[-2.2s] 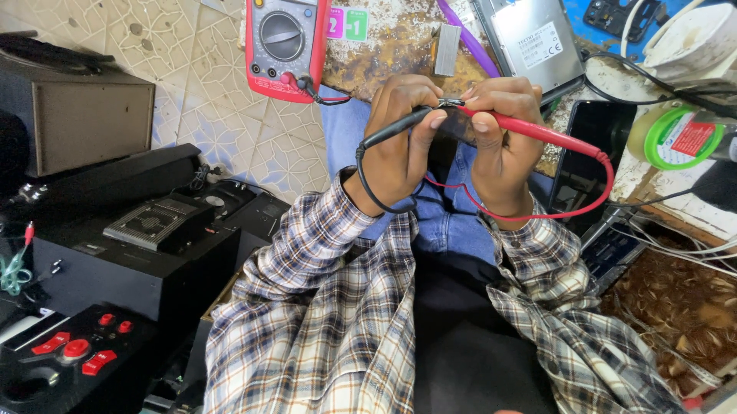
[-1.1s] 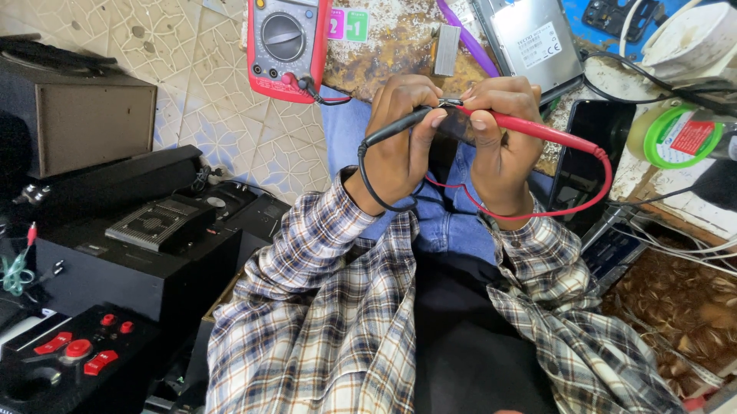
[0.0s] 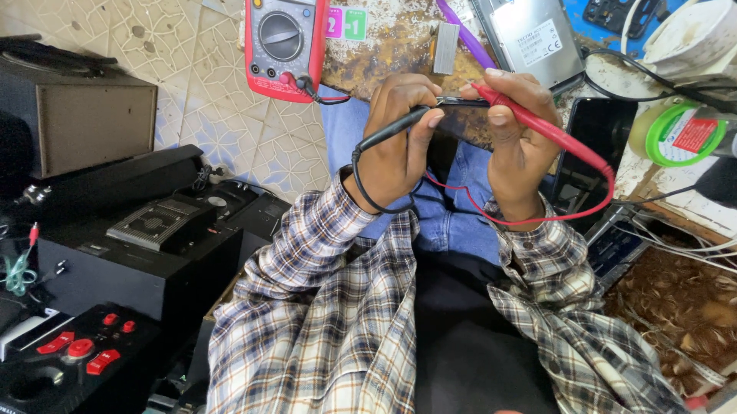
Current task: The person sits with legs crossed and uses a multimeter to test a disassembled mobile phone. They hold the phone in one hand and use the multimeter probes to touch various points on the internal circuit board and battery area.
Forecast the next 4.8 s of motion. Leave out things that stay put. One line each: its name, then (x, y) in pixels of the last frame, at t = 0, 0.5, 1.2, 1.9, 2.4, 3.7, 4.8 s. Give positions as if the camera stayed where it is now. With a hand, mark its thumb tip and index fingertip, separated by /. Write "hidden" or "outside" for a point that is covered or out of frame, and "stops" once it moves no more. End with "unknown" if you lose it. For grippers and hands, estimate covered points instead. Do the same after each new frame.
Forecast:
disassembled mobile phone: (456, 107) (450, 104) (442, 117) (424, 126) (424, 124) (441, 96) (436, 97)
red multimeter probe: (541, 127) (477, 121) (472, 137) (470, 154) (467, 158) (471, 131) (468, 139)
black multimeter probe: (394, 128) (386, 135) (363, 193) (361, 179) (354, 169) (382, 156) (399, 151)
left hand: (430, 114)/(434, 106) (426, 117)/(430, 109) (387, 178)/(395, 148) (371, 157)/(371, 120) (364, 141)/(366, 107) (408, 124)/(397, 107) (414, 128)/(401, 106)
right hand: (498, 111)/(491, 82) (449, 103)/(457, 90) (452, 118)/(461, 111) (438, 132)/(454, 129) (438, 138)/(449, 132) (447, 121)/(456, 114) (445, 115)/(455, 109)

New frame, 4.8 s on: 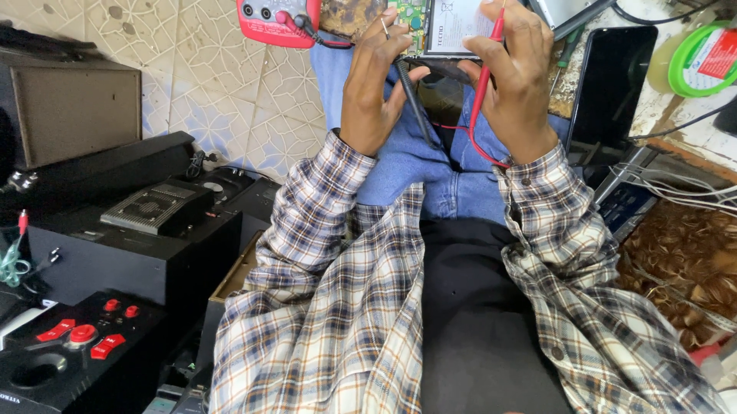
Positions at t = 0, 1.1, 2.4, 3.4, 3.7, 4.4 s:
disassembled mobile phone: (449, 29) (450, 41) (456, 38) stops
red multimeter probe: (485, 76) (479, 77) (498, 85) (494, 127) (508, 127) (483, 136)
black multimeter probe: (410, 94) (372, 103) (343, 80) (340, 81) (340, 80) (336, 76)
left hand: (425, 68)/(412, 40) (400, 62)/(397, 43) (393, 67)/(395, 55) (395, 61)/(396, 56) stops
right hand: (458, 53)/(471, 41) (436, 76)/(463, 43) (461, 74)/(472, 44) (471, 91)/(485, 85) (479, 105)/(486, 88) (459, 109)/(464, 100)

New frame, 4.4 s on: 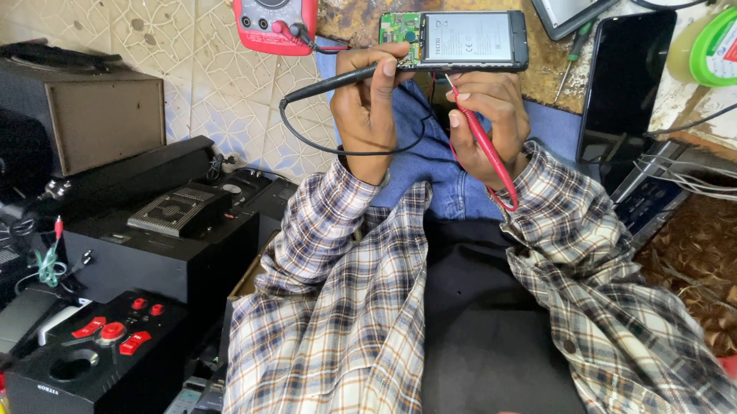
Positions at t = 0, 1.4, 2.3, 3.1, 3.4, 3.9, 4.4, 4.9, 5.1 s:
red multimeter probe: (481, 139) (477, 139) (478, 139) (478, 138) (481, 136) (494, 97) (513, 85) (514, 80) (513, 79)
black multimeter probe: (330, 84) (330, 83) (330, 82) (330, 82) (330, 81) (321, 80) (325, 108) (366, 129) (367, 127)
left hand: (383, 63)/(391, 60) (386, 63)/(391, 59) (385, 63)/(390, 60) (383, 63)/(389, 59) (385, 63)/(390, 60) (376, 59)/(384, 56) (374, 83)/(376, 69) (412, 106)/(415, 80) (415, 105)/(418, 79)
right hand: (456, 113)/(461, 103) (451, 104)/(456, 97) (452, 104)/(457, 97) (452, 103)/(455, 95) (456, 107)/(462, 95) (468, 55)/(476, 49) (495, 63)/(496, 47) stops

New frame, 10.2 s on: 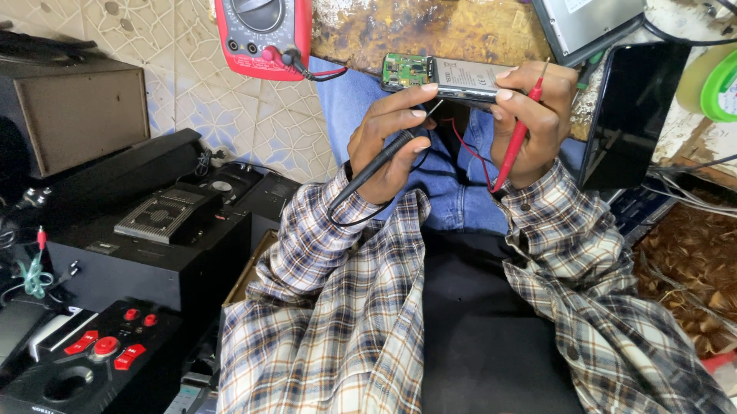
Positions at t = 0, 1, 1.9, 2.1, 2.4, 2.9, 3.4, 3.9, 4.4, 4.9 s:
disassembled mobile phone: (458, 78) (458, 78) (472, 80) (474, 79) (475, 80) (473, 80) (476, 81) (473, 83) (508, 108) (570, 166)
red multimeter probe: (519, 133) (515, 134) (520, 132) (521, 130) (520, 132) (517, 132) (520, 133) (517, 134) (544, 161) (613, 239)
black multimeter probe: (372, 166) (412, 142) (424, 120) (417, 120) (424, 118) (419, 117) (420, 115) (420, 118) (435, 131) (493, 153)
left hand: (420, 142)/(420, 117) (440, 116)/(446, 105) (442, 94)/(459, 78) (434, 84)/(456, 74) (455, 93)/(463, 74) (448, 96)/(458, 75) (452, 88)/(457, 73) (444, 100)/(459, 71) (483, 95)/(488, 77) (545, 143)/(534, 92)
right hand: (504, 108)/(506, 94) (499, 109)/(500, 95) (501, 101)/(498, 96) (503, 107)/(500, 96) (500, 106)/(499, 96) (500, 109)/(497, 98) (501, 110)/(498, 97) (500, 105)/(497, 98) (529, 138)/(537, 121) (618, 208)/(625, 193)

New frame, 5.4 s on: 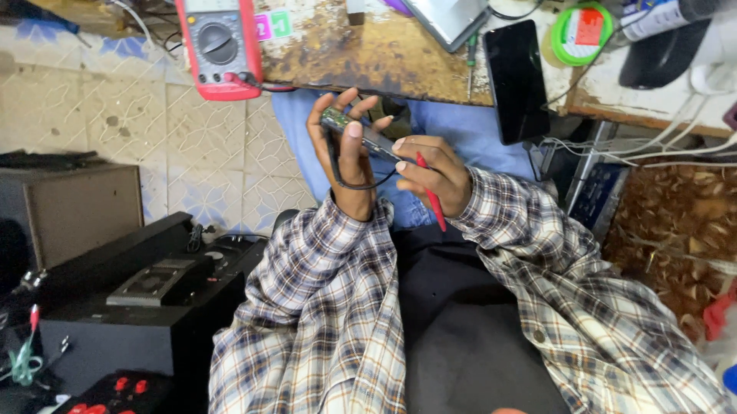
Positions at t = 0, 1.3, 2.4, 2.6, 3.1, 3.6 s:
right hand: (395, 182)/(393, 163) (479, 93)/(520, 47) (475, 90)/(520, 50) (475, 90)/(521, 53) (480, 89)/(519, 51) (481, 90)/(518, 52)

